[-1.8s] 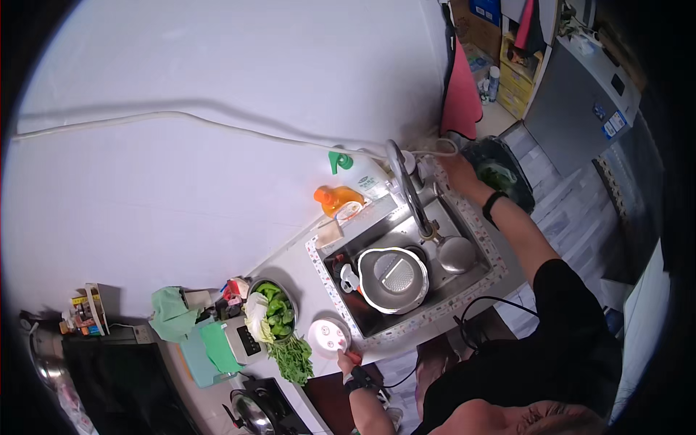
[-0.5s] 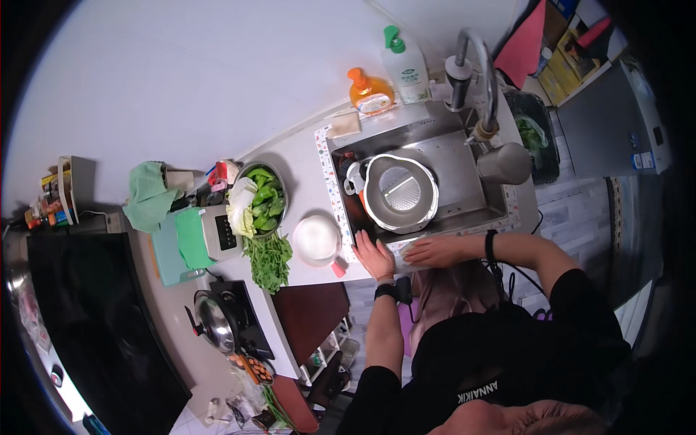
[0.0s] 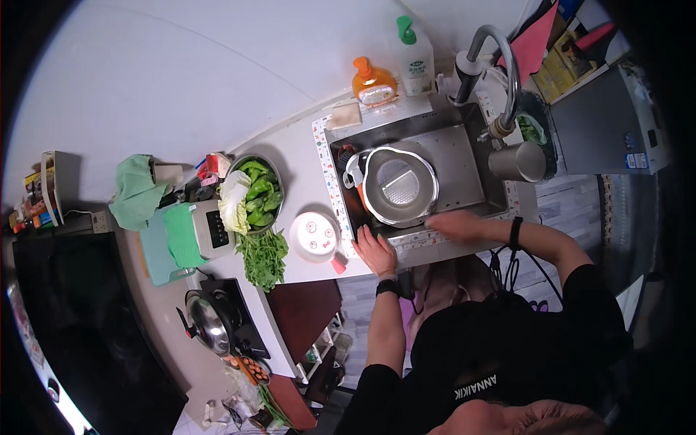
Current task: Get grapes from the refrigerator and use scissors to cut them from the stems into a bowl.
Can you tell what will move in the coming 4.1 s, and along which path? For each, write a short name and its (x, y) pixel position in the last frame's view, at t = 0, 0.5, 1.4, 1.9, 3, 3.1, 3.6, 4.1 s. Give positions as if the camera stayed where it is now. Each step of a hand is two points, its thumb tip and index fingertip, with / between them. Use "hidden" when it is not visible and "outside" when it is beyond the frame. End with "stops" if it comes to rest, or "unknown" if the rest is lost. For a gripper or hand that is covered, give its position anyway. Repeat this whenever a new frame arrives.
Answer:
white dishcloth with orange print: (433, 223) (450, 186) (497, 107) (494, 98) stops
right hand: (444, 239)/(432, 234) (455, 193)/(448, 180) (480, 126)/(486, 108) (432, 229)/(429, 226) (543, 142)/(546, 145) (540, 135)/(543, 138) (537, 139)/(535, 133) (552, 208)/(548, 215)

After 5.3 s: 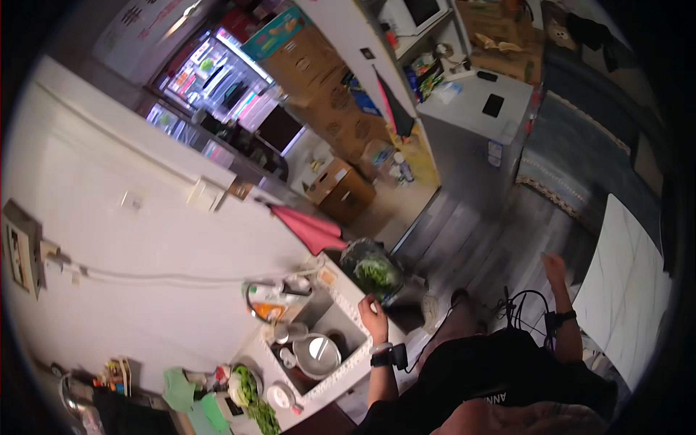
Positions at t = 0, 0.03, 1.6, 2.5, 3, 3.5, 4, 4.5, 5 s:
gray refrigerator door: (465, 165) (465, 165) (462, 168) (456, 185) (472, 230) (471, 219) (467, 225) stops
clear plastic fridge drawer: hidden hidden hidden hidden (457, 165) (466, 178) (463, 191) stops
bunch of green onions: hidden hidden hidden hidden (461, 169) (461, 169) (461, 169) (462, 190) (465, 197)
left hand: (377, 303)/(372, 297) (376, 301)/(372, 295) (427, 142)/(431, 137) (416, 165)/(423, 163) (439, 186)/(440, 188) (467, 186)/(470, 187) (459, 196)/(462, 199) (457, 189)/(461, 187) (462, 193)/(463, 185)
right hand: (542, 256)/(549, 265) (538, 252)/(545, 260) (500, 200)/(501, 208) (417, 188)/(429, 192) (441, 245)/(454, 239) (432, 213)/(441, 200) (440, 207)/(445, 204) (461, 201)/(459, 207) (460, 202)/(457, 205)

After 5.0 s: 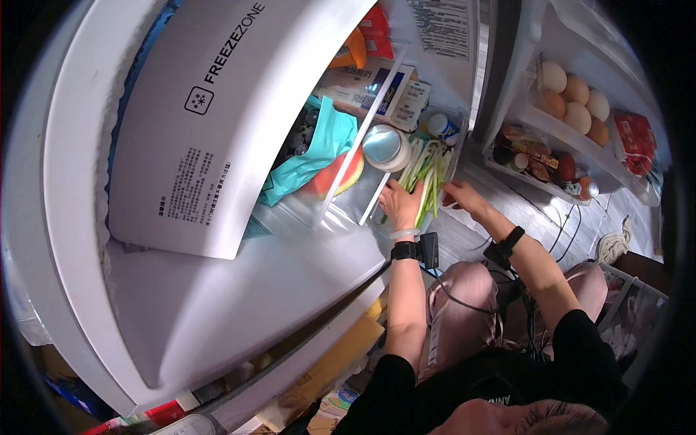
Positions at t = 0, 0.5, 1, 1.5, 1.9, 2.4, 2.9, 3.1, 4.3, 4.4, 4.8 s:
clear plastic fridge drawer: (428, 176) (428, 178) (437, 179) (441, 183) (438, 180) (434, 178) (433, 173) (430, 175) stops
bunch of green onions: (423, 177) (429, 180) (445, 193) (450, 192) (448, 189) (440, 182) (429, 176) (426, 178) (430, 179) (426, 180) (421, 189)
left hand: (418, 184)/(395, 185) (430, 192)/(415, 183) (420, 193)/(413, 186) (430, 179)/(425, 174) (458, 192)/(434, 180) (454, 187)/(427, 171) (447, 174)/(430, 153) (449, 173)/(430, 156) (435, 169)/(429, 155) (432, 171)/(425, 156) (436, 181)/(410, 149)
right hand: (443, 184)/(443, 194) (445, 185)/(449, 186) (446, 185)/(468, 178) (450, 188)/(471, 180) (467, 180)/(470, 177) (450, 193)/(456, 185) (443, 197)/(451, 186) (446, 198)/(451, 190) (435, 170)/(442, 146) (435, 173)/(439, 161) (429, 189)/(419, 169)

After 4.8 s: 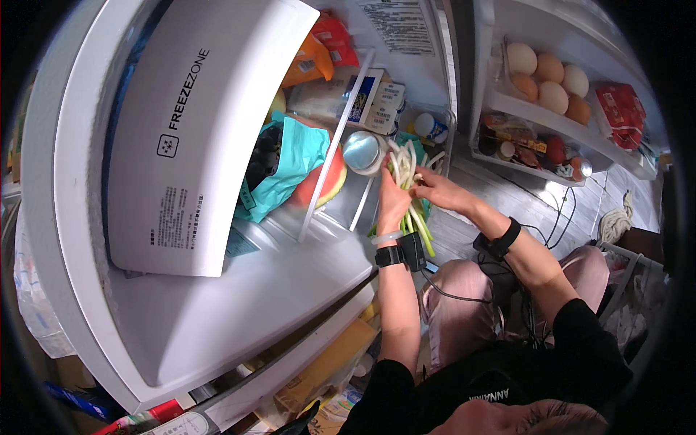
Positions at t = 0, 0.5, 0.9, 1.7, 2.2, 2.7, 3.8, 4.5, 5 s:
bunch of green onions: (408, 189) (384, 221) (376, 258) (386, 280) (388, 282) (391, 273) (435, 244) stops
left hand: (421, 180)/(392, 152) (395, 215)/(352, 201) (390, 248)/(346, 243) (400, 265)/(386, 261) (403, 269)/(370, 264) (407, 265)/(371, 258) (449, 249)/(448, 215) stops
right hand: (414, 190)/(403, 170) (428, 181)/(418, 175) (412, 182)/(411, 171) (400, 202)/(399, 197) (398, 202)/(398, 200) (401, 200)/(402, 196) (409, 169)/(411, 164) (415, 199)/(417, 192) (423, 165)/(423, 158)

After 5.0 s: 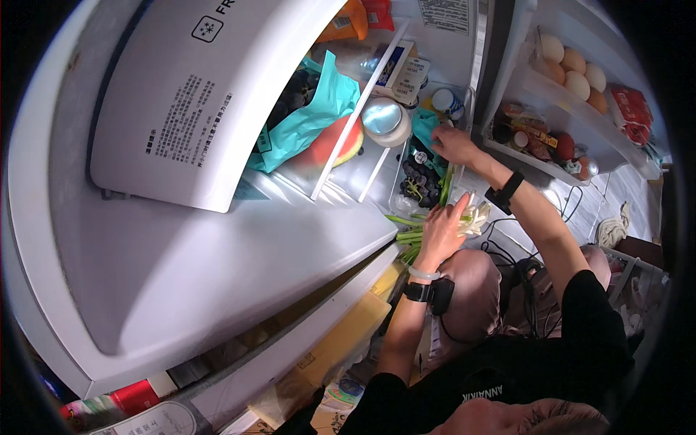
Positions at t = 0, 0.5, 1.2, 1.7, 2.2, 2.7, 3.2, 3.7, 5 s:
bunch of green onions: (446, 225) (449, 212) (424, 146) (447, 136) (469, 131) (388, 94) (341, 89) (331, 99) (336, 100)
left hand: (460, 231)/(465, 194) (456, 221)/(448, 181) (449, 137)/(406, 114) (468, 125)/(425, 97) (432, 117)/(399, 91) (339, 111)/(325, 97) (373, 104)/(343, 86) (353, 112)/(337, 89) (407, 175)/(400, 166)
right hand: (437, 145)/(436, 139) (461, 195)/(443, 177) (442, 191)/(430, 116) (444, 162)/(434, 127) (469, 124)/(457, 109) (374, 69)/(370, 69) (323, 63)/(342, 68) (319, 69)/(349, 90) (362, 72)/(377, 80)

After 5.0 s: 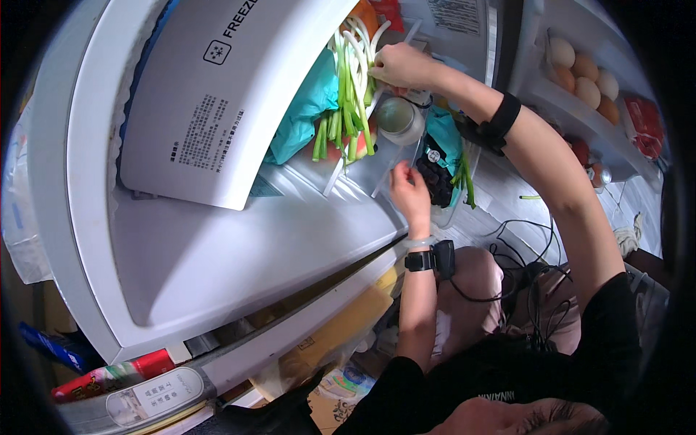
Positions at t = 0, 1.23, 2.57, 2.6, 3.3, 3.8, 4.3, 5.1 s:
bunch of green onions: (350, 96) (348, 91) (362, 93) (361, 93) (352, 85) (337, 79) (350, 82) (350, 83)
small green onion piece: (530, 197) (530, 197) hidden hidden hidden hidden (530, 196) (487, 139)
left hand: (417, 172)/(410, 162) (423, 200)/(416, 189) (330, 97)/(310, 86) (326, 97)/(305, 87) (337, 116)/(332, 109) (350, 120)/(326, 105) (345, 122)/(329, 110) (360, 116)/(345, 113)
right hand: (372, 71)/(387, 79) (474, 177)/(458, 168) (367, 96)/(352, 84) (365, 98)/(349, 85) (363, 102)/(331, 78) (361, 82)/(343, 65) (538, 201)/(537, 197) (489, 149)/(487, 134)

